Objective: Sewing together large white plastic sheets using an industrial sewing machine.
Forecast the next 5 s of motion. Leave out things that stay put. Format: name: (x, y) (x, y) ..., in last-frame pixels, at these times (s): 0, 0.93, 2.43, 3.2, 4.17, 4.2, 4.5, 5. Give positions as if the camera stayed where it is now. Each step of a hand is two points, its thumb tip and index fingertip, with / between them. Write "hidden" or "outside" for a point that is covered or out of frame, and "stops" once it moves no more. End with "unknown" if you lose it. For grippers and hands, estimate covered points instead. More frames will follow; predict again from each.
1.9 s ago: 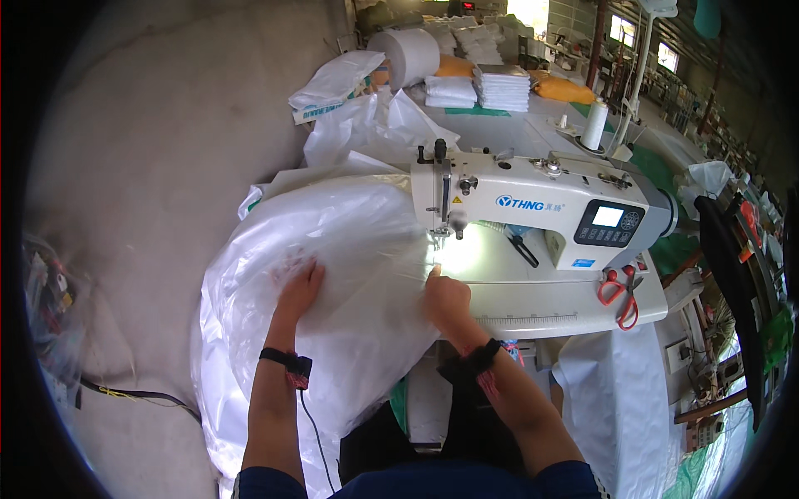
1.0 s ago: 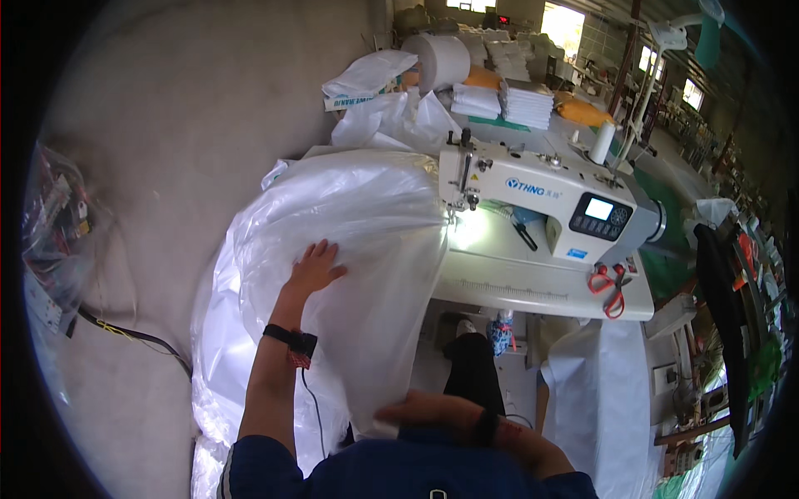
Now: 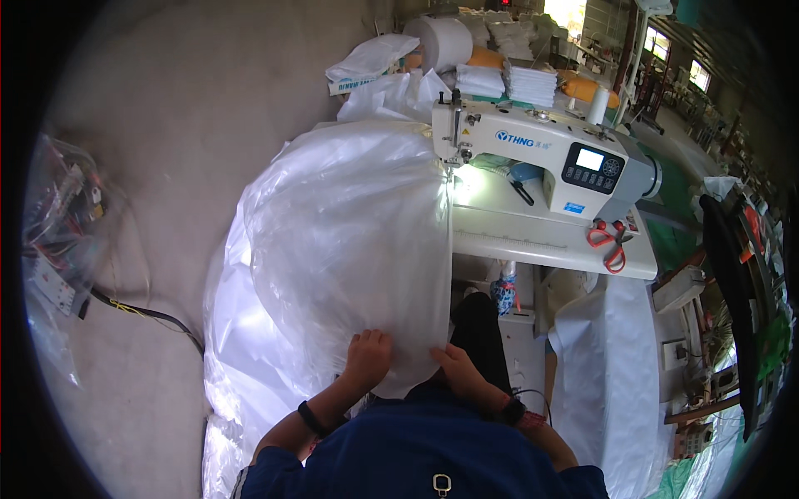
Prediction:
large translucent plastic bag sheet: (347, 262) (345, 249) (348, 192) (346, 179) (350, 174) (351, 175) (346, 177) (344, 185)
left hand: (390, 349)/(384, 345) (348, 337)/(366, 318) (292, 193)/(294, 203) (318, 169)/(318, 184) (443, 198)/(440, 199) (446, 200)/(442, 202) (447, 204)/(443, 204) (444, 224)/(447, 216)
right hand: (434, 351)/(423, 350) (449, 354)/(448, 328) (442, 251)/(447, 233) (447, 203)/(453, 198) (454, 203)/(450, 209) (454, 203)/(451, 209) (448, 198)/(450, 209) (453, 207)/(453, 212)

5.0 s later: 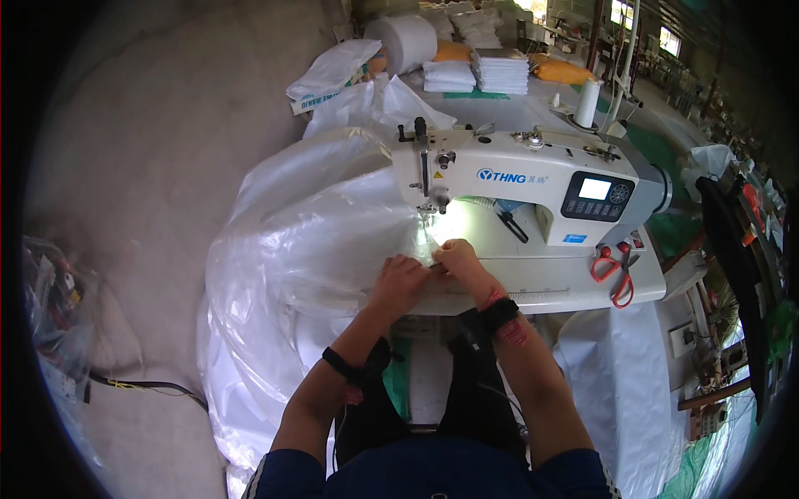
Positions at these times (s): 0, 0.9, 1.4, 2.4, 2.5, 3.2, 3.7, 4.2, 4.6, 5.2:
large translucent plastic bag sheet: (306, 249) (297, 245) (291, 245) (280, 237) (278, 235) (295, 277) (346, 301) (287, 321) (282, 327) (366, 324)
left hand: (425, 282)/(428, 273) (422, 266)/(429, 253) (414, 274)/(420, 255) (366, 223)/(355, 208) (360, 225)/(346, 213) (411, 326)/(403, 318) (243, 292)/(235, 291) (158, 286)/(144, 274) (414, 258)/(411, 238) (395, 245)/(397, 225)
right hand: (434, 253)/(436, 257) (437, 251)/(442, 249) (438, 275)/(440, 267) (428, 254)/(431, 242) (423, 268)/(421, 259) (345, 361)/(341, 347) (498, 379)/(482, 371) (361, 392)/(358, 393) (360, 388)/(353, 379) (624, 492)/(623, 496)

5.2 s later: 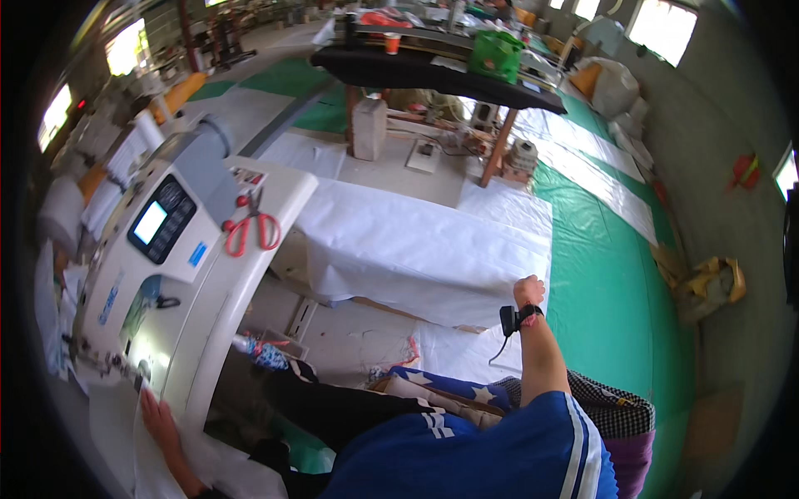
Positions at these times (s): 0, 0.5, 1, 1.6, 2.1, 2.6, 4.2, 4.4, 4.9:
large translucent plastic bag sheet: (212, 468) (123, 425) (119, 421) (117, 420) outside stops
white woven plastic sheet: (418, 249) (424, 248) (426, 249) (411, 249) (371, 270) hidden outside outside (181, 495)
second white woven plastic sheet: hidden hidden hidden hidden hidden hidden (333, 300) (364, 300) (366, 307)
left hand: (159, 404)/(145, 391) (154, 410)/(142, 397) (153, 410)/(141, 399) (151, 410)/(141, 398) (275, 332)/(263, 313) (312, 348)/(308, 326) (280, 497)/(247, 480) outside unknown
right hand: (521, 282)/(526, 282) (537, 278)/(539, 280) (533, 274)/(534, 277) (529, 252)/(530, 260) (325, 304)/(313, 297) (431, 264)/(443, 229) (351, 369)/(327, 374) (379, 345)/(373, 346) (396, 278)/(364, 253)

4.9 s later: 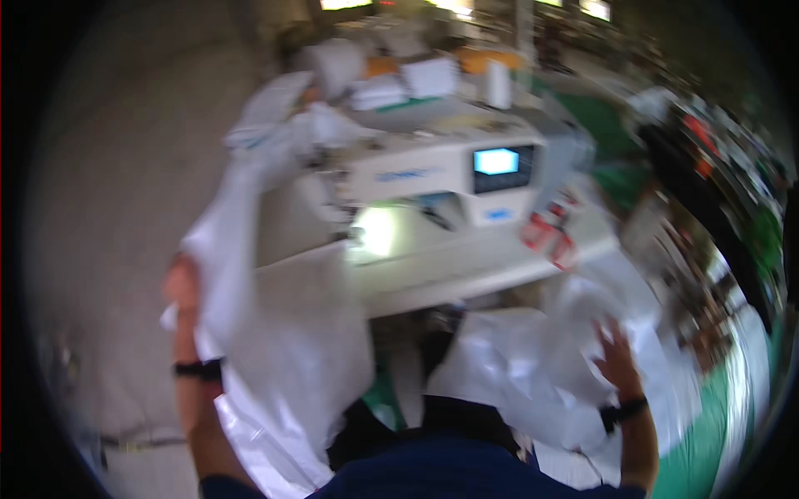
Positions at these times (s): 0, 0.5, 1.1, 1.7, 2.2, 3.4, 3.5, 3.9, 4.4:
large translucent plastic bag sheet: (312, 281) (312, 281) (312, 281) (312, 281) (312, 281) (207, 289) stops
white woven plastic sheet: (268, 324) (277, 347) (249, 360) (275, 361) (294, 369) (272, 342) (271, 342) (269, 342) (268, 349)
second white woven plastic sheet: (556, 362) (530, 350) (547, 340) stops
left hand: (187, 261)/(185, 268) (260, 285)/(226, 264) (213, 324)/(208, 322) (328, 347)/(322, 332) (247, 323)/(243, 318) (337, 256)/(333, 240) (331, 253)/(328, 239) (344, 258)/(348, 251) (348, 253)/(340, 246)
right hand: (597, 363)/(602, 328) (507, 350)/(506, 331) (320, 395)/(314, 385) (365, 344)/(355, 343) (370, 364)/(367, 367) (363, 375)/(365, 364) (367, 363)/(372, 356) (364, 375)/(369, 378) (381, 346)/(395, 346)

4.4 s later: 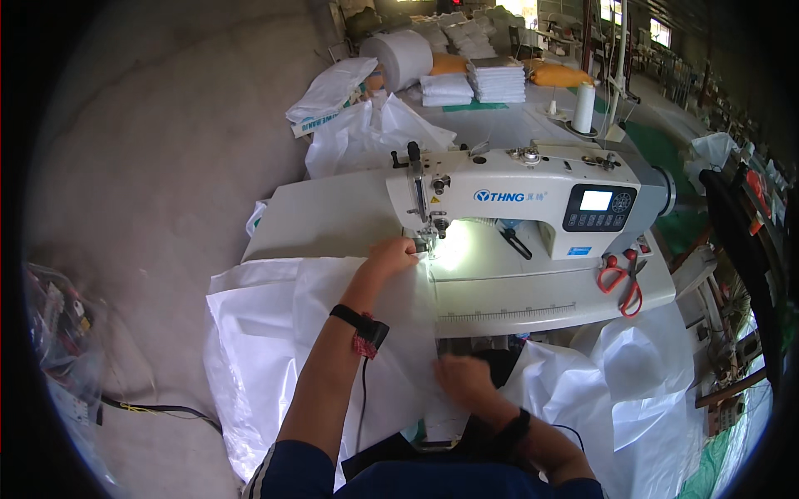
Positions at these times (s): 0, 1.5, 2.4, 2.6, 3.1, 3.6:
left hand: (415, 261)/(408, 252) (434, 252)/(434, 257) (425, 261)/(423, 253) (427, 276)/(430, 265) (428, 269)/(431, 254) (433, 266)/(430, 255)
right hand: (436, 367)/(450, 368) (444, 258)/(441, 269) (436, 291)/(437, 276) (433, 289)/(435, 281) (426, 281)/(429, 283) (433, 291)/(436, 291)

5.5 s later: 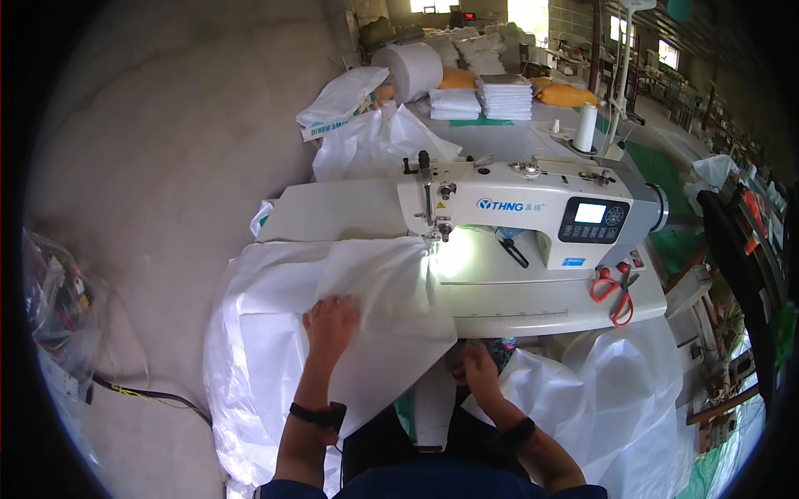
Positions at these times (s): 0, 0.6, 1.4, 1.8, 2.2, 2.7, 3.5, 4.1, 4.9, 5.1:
large translucent plastic bag sheet: (237, 374) (273, 233) (376, 381) (382, 384) (379, 402) (380, 405) (363, 408) (362, 419) (376, 420) (354, 479)
white woven plastic sheet: (350, 343) (329, 318) (320, 296) (321, 297) (325, 309) (320, 312) (331, 324) (326, 315) (295, 366) (295, 379)
black thread snips: (514, 252) (514, 252) (501, 260) (456, 255) (431, 253) (431, 257) (516, 255) stops
left hand: (362, 308)/(357, 298) (335, 273)/(340, 261) (417, 249)/(414, 239) (413, 255)/(408, 254) (419, 252)/(417, 256) (418, 251)/(416, 248) (307, 297)/(307, 285) (308, 267)/(309, 255) (356, 448)/(347, 428) (365, 440)/(366, 431)
right hand: (457, 359)/(458, 351) (426, 359)/(426, 355) (504, 267)/(514, 267) (457, 265)/(467, 263) (438, 273)/(438, 265) (440, 275)/(440, 269) (406, 388)/(415, 387) (388, 390)/(380, 396) (376, 448)/(374, 451) (360, 475)/(361, 476)

